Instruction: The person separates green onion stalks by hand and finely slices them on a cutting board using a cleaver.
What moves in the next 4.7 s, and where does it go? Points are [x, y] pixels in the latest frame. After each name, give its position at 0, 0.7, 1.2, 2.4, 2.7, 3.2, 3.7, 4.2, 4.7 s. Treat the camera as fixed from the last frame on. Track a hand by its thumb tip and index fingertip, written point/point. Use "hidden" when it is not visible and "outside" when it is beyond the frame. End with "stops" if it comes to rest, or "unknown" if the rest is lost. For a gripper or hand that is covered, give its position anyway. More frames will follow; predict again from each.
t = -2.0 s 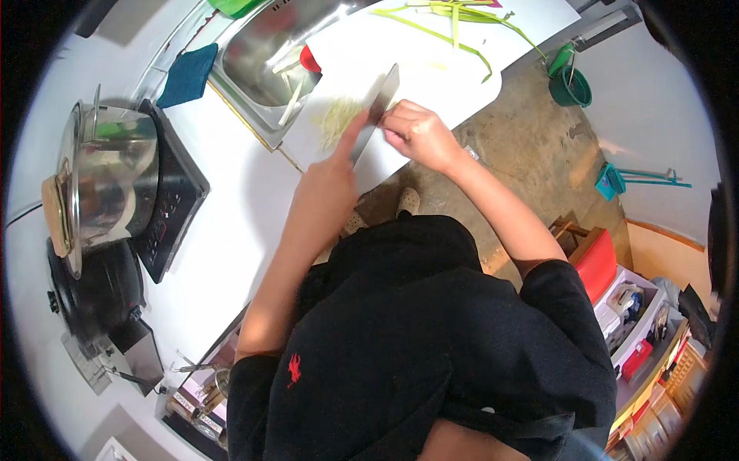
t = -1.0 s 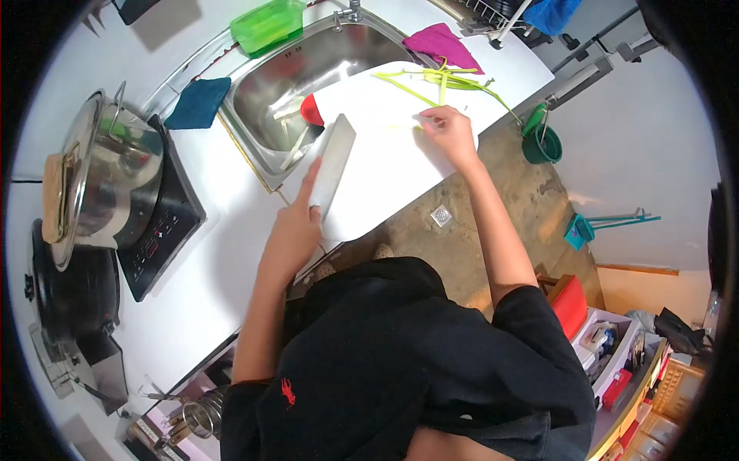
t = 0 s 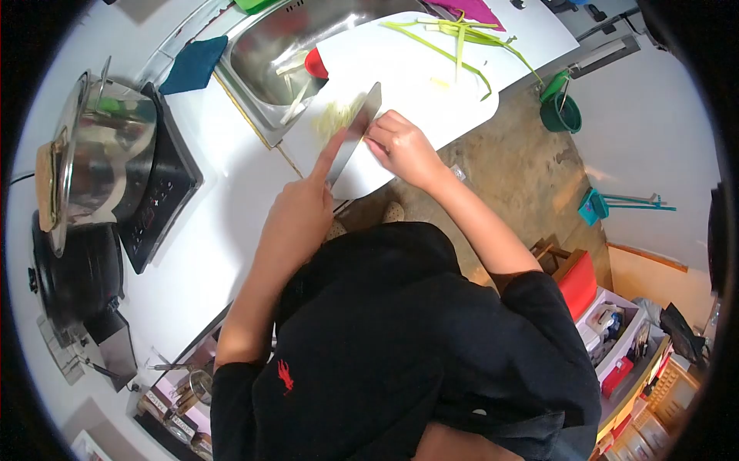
steel cleaver: [357, 129] [367, 98] [379, 101] [343, 118] [353, 125] [355, 133] [355, 126] [361, 120] [360, 113]
short green onion piece: [440, 83] [440, 83] [440, 83] [440, 80] [405, 100] [368, 136] stops
left hand: [325, 188]/[337, 131] [340, 143]/[351, 92] [341, 162]/[358, 110] [318, 171]/[321, 118] [327, 179]/[334, 123] [318, 188]/[334, 131] [321, 177]/[334, 121] [326, 171]/[342, 116] [330, 157]/[341, 103]
right hand: [371, 143]/[371, 138] [368, 146]/[369, 142] [364, 143]/[363, 139] [450, 84]/[447, 76] [415, 100]/[408, 96] [384, 141]/[372, 134] stops

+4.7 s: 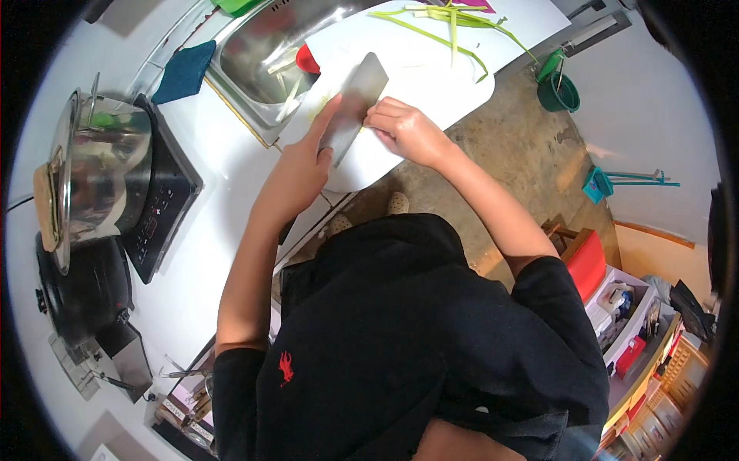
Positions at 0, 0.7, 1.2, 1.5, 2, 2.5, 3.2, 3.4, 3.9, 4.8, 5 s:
steel cleaver: [354, 104] [347, 119] [345, 123] [341, 125] [375, 98] [362, 115] [370, 107] [395, 80] [391, 79] [363, 102] [377, 90]
left hand: [327, 150]/[334, 95] [323, 173]/[328, 115] [320, 175]/[325, 119] [312, 178]/[317, 123] [337, 164]/[355, 106] [322, 185]/[338, 127] [326, 179]/[346, 121] [356, 140]/[378, 91] [355, 142]/[373, 87] [338, 162]/[344, 104] [351, 145]/[362, 90]

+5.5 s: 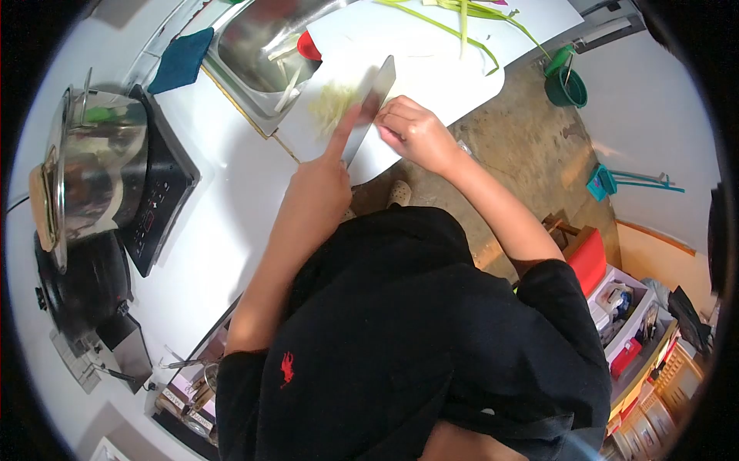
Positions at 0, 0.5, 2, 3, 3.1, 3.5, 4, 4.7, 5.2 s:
steel cleaver: [371, 104] [361, 94] [372, 85] [397, 87] [395, 93] [411, 93] [427, 65] [441, 84] [442, 83]
pale green onion stalk: [463, 29] [463, 29] [468, 15] [426, 84] [425, 84] [441, 86] [444, 90] [455, 89] [457, 89]
left hand: [341, 169]/[348, 108] [334, 155]/[340, 96] [361, 140]/[346, 91] [379, 152]/[372, 95] [378, 155]/[373, 99] [391, 156]/[391, 98] [406, 120]/[409, 65] [408, 135]/[419, 80] [406, 135]/[421, 78]
right hand: [383, 129]/[382, 126] [382, 131]/[376, 123] [467, 36]/[472, 29] [416, 99]/[418, 94] [416, 99]/[418, 94] [431, 101]/[431, 94] [436, 101]/[431, 94] [440, 103]/[439, 96] [441, 103]/[439, 95]

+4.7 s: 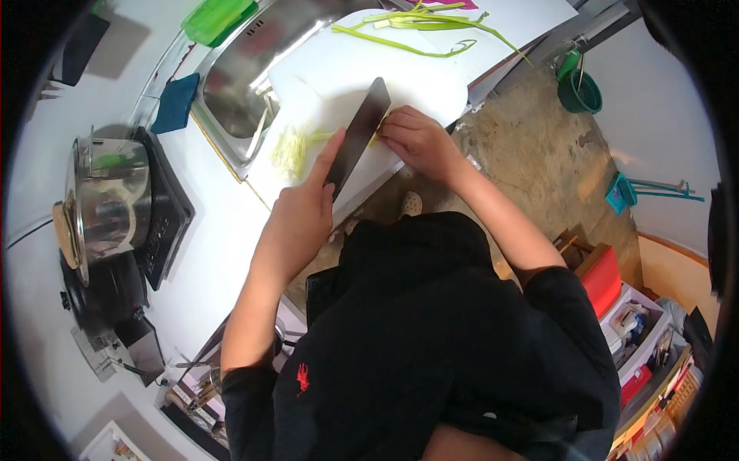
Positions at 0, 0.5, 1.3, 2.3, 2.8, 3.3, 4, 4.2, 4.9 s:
steel cleaver: [360, 130] [363, 128] [367, 122] [353, 154] [350, 167] [347, 168] [336, 172] stops
left hand: [329, 189]/[336, 131] [325, 189]/[339, 128] [333, 182]/[345, 123] [317, 221]/[327, 161] [315, 235]/[321, 178] [323, 232]/[321, 177] [324, 233]/[311, 178] stops

